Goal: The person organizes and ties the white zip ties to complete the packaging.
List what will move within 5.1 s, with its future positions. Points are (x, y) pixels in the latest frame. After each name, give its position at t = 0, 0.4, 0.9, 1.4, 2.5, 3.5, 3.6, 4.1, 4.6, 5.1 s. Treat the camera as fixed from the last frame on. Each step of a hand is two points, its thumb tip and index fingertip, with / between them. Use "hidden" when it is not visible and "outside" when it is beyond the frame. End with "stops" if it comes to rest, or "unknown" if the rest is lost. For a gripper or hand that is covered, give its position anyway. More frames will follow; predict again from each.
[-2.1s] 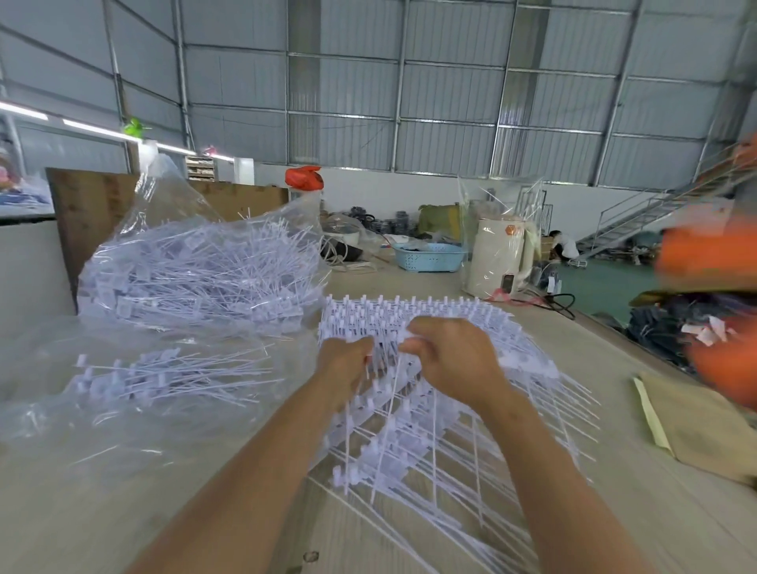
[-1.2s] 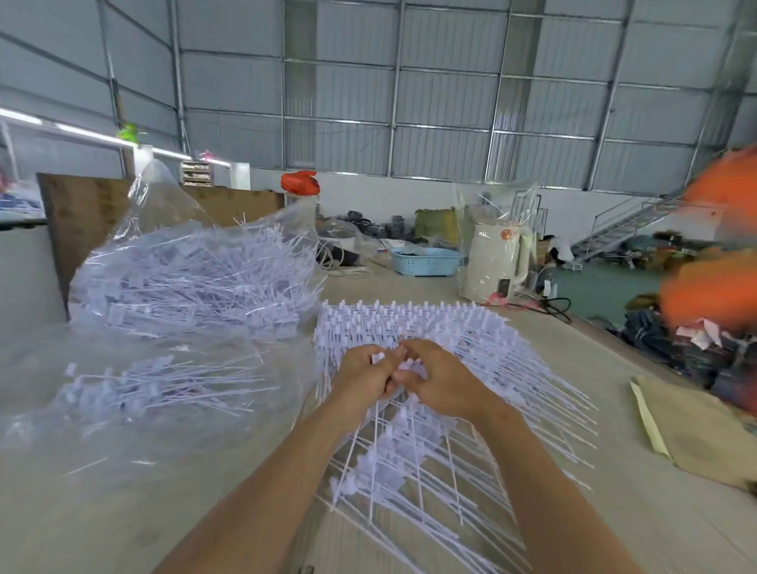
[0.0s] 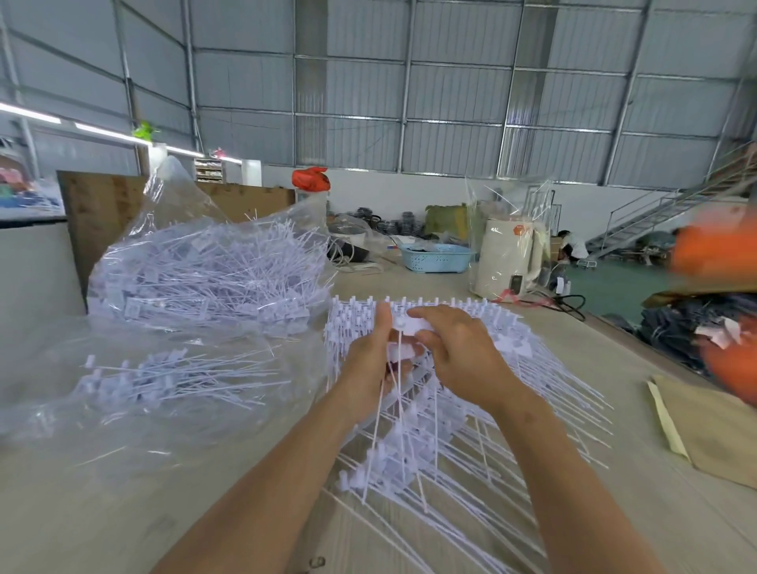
short strip of white zip ties: (432, 329) (426, 331) (469, 300) (546, 217) (410, 357) (408, 372) (411, 372) (456, 359) (438, 353) (406, 375)
small bunch of white zip ties: (390, 361) (386, 353) (338, 366) (359, 375) (361, 397) (376, 392) (376, 392) (290, 315) (121, 357) hidden
left hand: (393, 300)/(421, 340) (411, 308)/(417, 331) (348, 334)/(349, 350) (385, 344)/(386, 356) (373, 366)/(373, 372) (403, 351)/(405, 363) (411, 349)/(403, 369) (272, 269)/(286, 289) (127, 326)/(110, 330) (416, 352)/(397, 385)
right hand: (419, 328)/(406, 307) (413, 331)/(423, 329) (422, 308)/(419, 317) (539, 217)/(524, 202) (407, 344)/(417, 354) (402, 375)/(421, 387) (404, 375)/(420, 387) (442, 343)/(463, 361) (425, 349)/(447, 371) (400, 379)/(404, 399)

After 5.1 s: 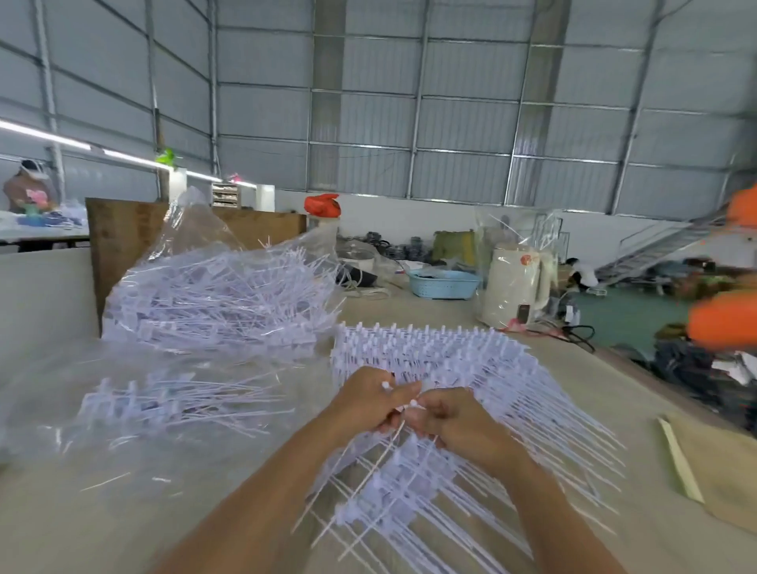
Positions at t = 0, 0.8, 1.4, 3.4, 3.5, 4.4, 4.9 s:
short strip of white zip ties: (412, 406) (447, 364) (406, 406) hidden hidden hidden hidden
long strip of white zip ties: hidden hidden hidden hidden hidden (407, 394) (420, 351)
left hand: (422, 382)/(402, 415) (367, 367)/(356, 374) (421, 384)/(405, 404) unknown
right hand: (405, 410)/(409, 431) (429, 371)/(435, 384) (397, 419)/(403, 397) (395, 428)/(398, 416) (397, 425)/(399, 414) (471, 384)/(462, 385) (416, 368)/(413, 329)

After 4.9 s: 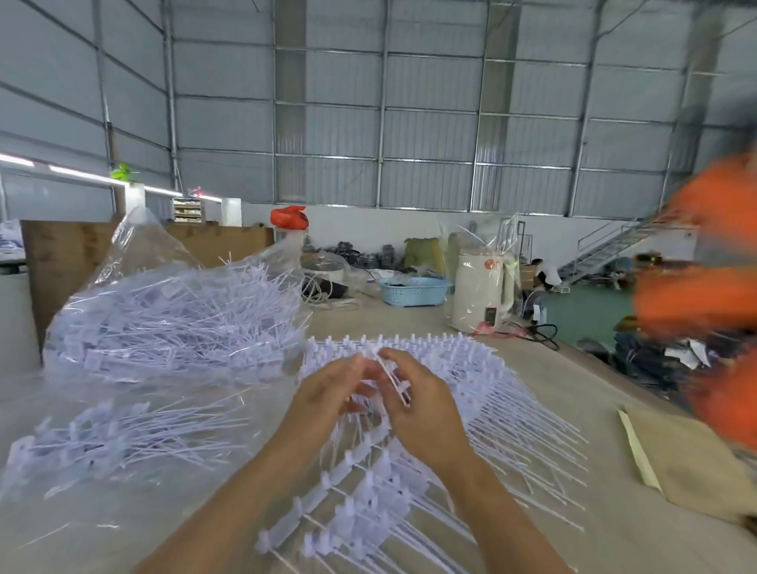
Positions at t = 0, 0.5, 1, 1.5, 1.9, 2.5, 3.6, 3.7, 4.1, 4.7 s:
long strip of white zip ties: (381, 365) (511, 216) (449, 188) (418, 404) (407, 416) (447, 414) (438, 380) (423, 395) (425, 403) (466, 366)
left hand: (365, 356)/(386, 371) (393, 469)/(379, 459) (332, 370)/(352, 386) (291, 353)/(312, 362) (336, 414)/(341, 392) (339, 389)/(351, 423) (349, 385)/(363, 400) (318, 363)/(361, 394) (348, 387)/(352, 403) (317, 387)/(324, 404)
right hand: (378, 382)/(373, 342) (511, 219)/(515, 207) (564, 179)/(576, 171) (516, 400)/(516, 404) (532, 373)/(543, 340) (336, 427)/(355, 429) (329, 402)/(336, 390) (327, 413)/(325, 391) (343, 411)/(354, 414) (372, 362)/(381, 366)

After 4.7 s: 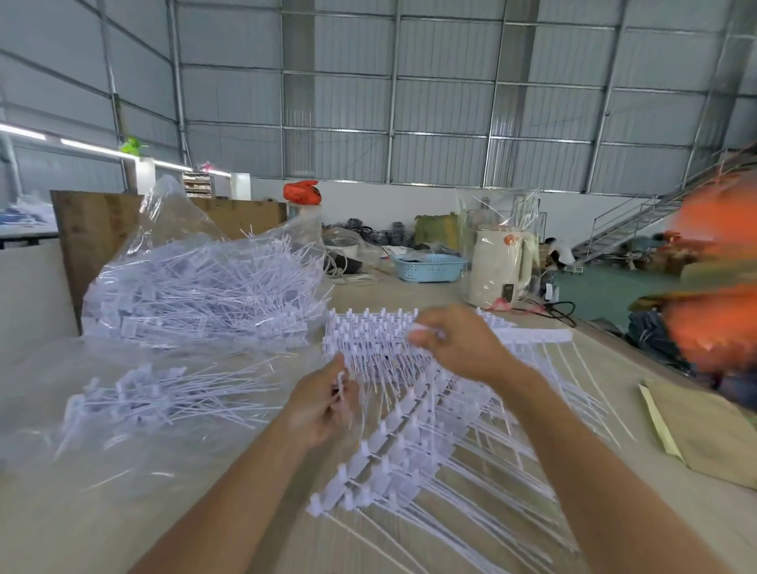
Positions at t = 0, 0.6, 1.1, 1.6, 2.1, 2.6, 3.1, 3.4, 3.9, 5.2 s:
long strip of white zip ties: (497, 336) (426, 367) (430, 368) (513, 343) (489, 345) (472, 337) (491, 340) (489, 337) (548, 316) (509, 341)
small bunch of white zip ties: (341, 388) (348, 377) (349, 385) (281, 378) hidden hidden hidden hidden hidden hidden
small bunch of white zip ties: hidden hidden hidden hidden hidden hidden hidden hidden (346, 317) (394, 334)
left hand: (348, 356)/(355, 371) (328, 327)/(368, 348) (367, 350)/(362, 370) (329, 327)/(328, 339) (211, 399)/(233, 349) (394, 335)/(389, 334) (407, 327)/(396, 341) (397, 333)/(384, 360) (356, 279)/(351, 309) (427, 295)/(414, 333)
right hand: (404, 331)/(411, 336) (350, 368)/(334, 345) (372, 375)/(379, 383) (423, 331)/(428, 330) (399, 347)/(400, 342) (400, 338)/(400, 317) (394, 341)/(398, 343) (378, 348)/(386, 350) (402, 280)/(431, 305) (402, 322)/(395, 330)

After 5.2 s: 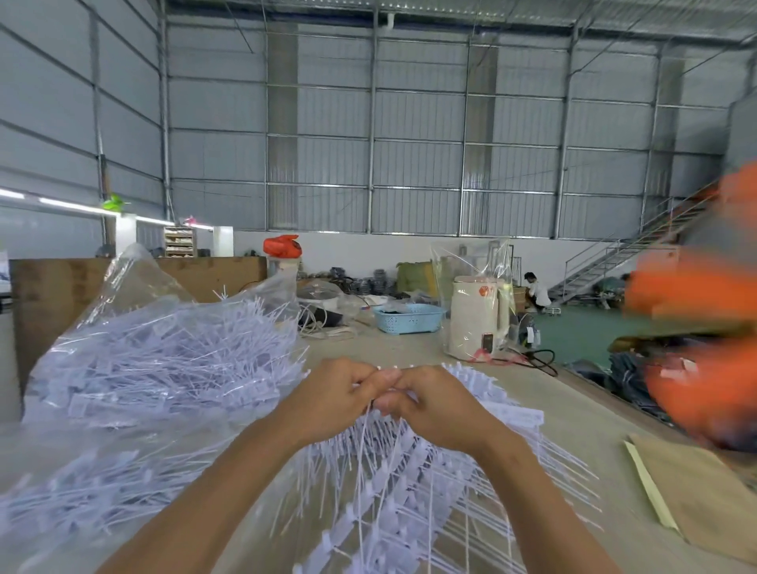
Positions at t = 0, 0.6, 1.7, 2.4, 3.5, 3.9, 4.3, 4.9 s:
long strip of white zip ties: (485, 411) (475, 396) (477, 404) (502, 348) (482, 420) (426, 402) (421, 403) (468, 303)
small bunch of white zip ties: (364, 408) (314, 402) (356, 429) (318, 378) hidden hidden hidden hidden
left hand: (396, 366)/(386, 405) (332, 357)/(329, 393) (404, 372)/(387, 419) (337, 337)/(330, 361) (216, 366)/(182, 364) (397, 392)/(389, 404) (387, 382)/(382, 420) (345, 356)/(358, 376)
right hand: (373, 392)/(367, 400) (353, 372)/(381, 394) (369, 418)/(369, 356) (407, 375)/(404, 381) (386, 411)/(421, 414) (379, 416)/(391, 369) (374, 404)/(383, 410) (421, 319)/(449, 316)

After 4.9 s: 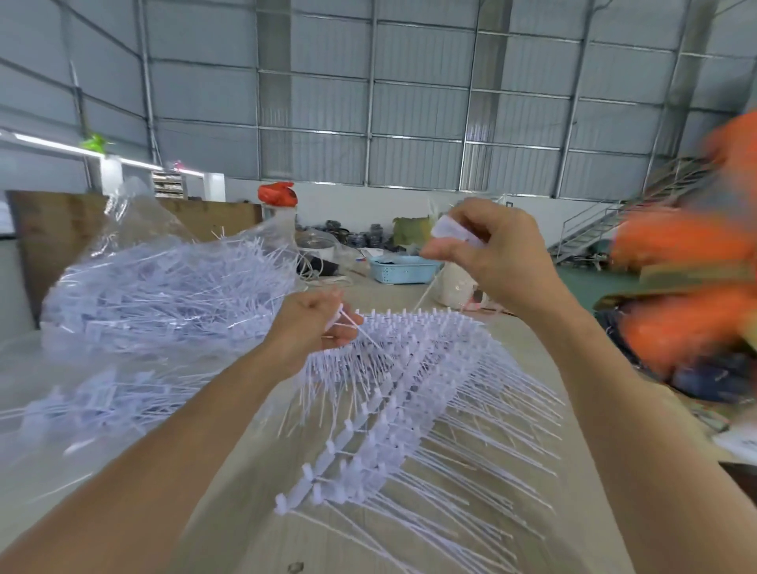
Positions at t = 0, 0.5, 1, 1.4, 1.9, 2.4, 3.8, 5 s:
long strip of white zip ties: (457, 233) (409, 330) (407, 331) (389, 333) (447, 241) (391, 336) (411, 316) hidden
small bunch of white zip ties: (338, 317) (375, 333) (379, 333) (370, 340) (316, 340) (368, 350) (395, 333) (73, 401)
left hand: (342, 288)/(354, 306) (402, 305)/(390, 325) (404, 306)/(391, 322) (383, 300)/(378, 339) (320, 312)/(330, 334) (393, 282)/(401, 325) (435, 301)/(438, 319) (74, 361)/(38, 371)
right hand: (413, 247)/(439, 246) (385, 340)/(380, 275) (395, 331)/(396, 349) (381, 328)/(392, 344) (444, 233)/(431, 253) (390, 339)/(406, 311) (410, 282)/(410, 319) (405, 371)/(399, 357)

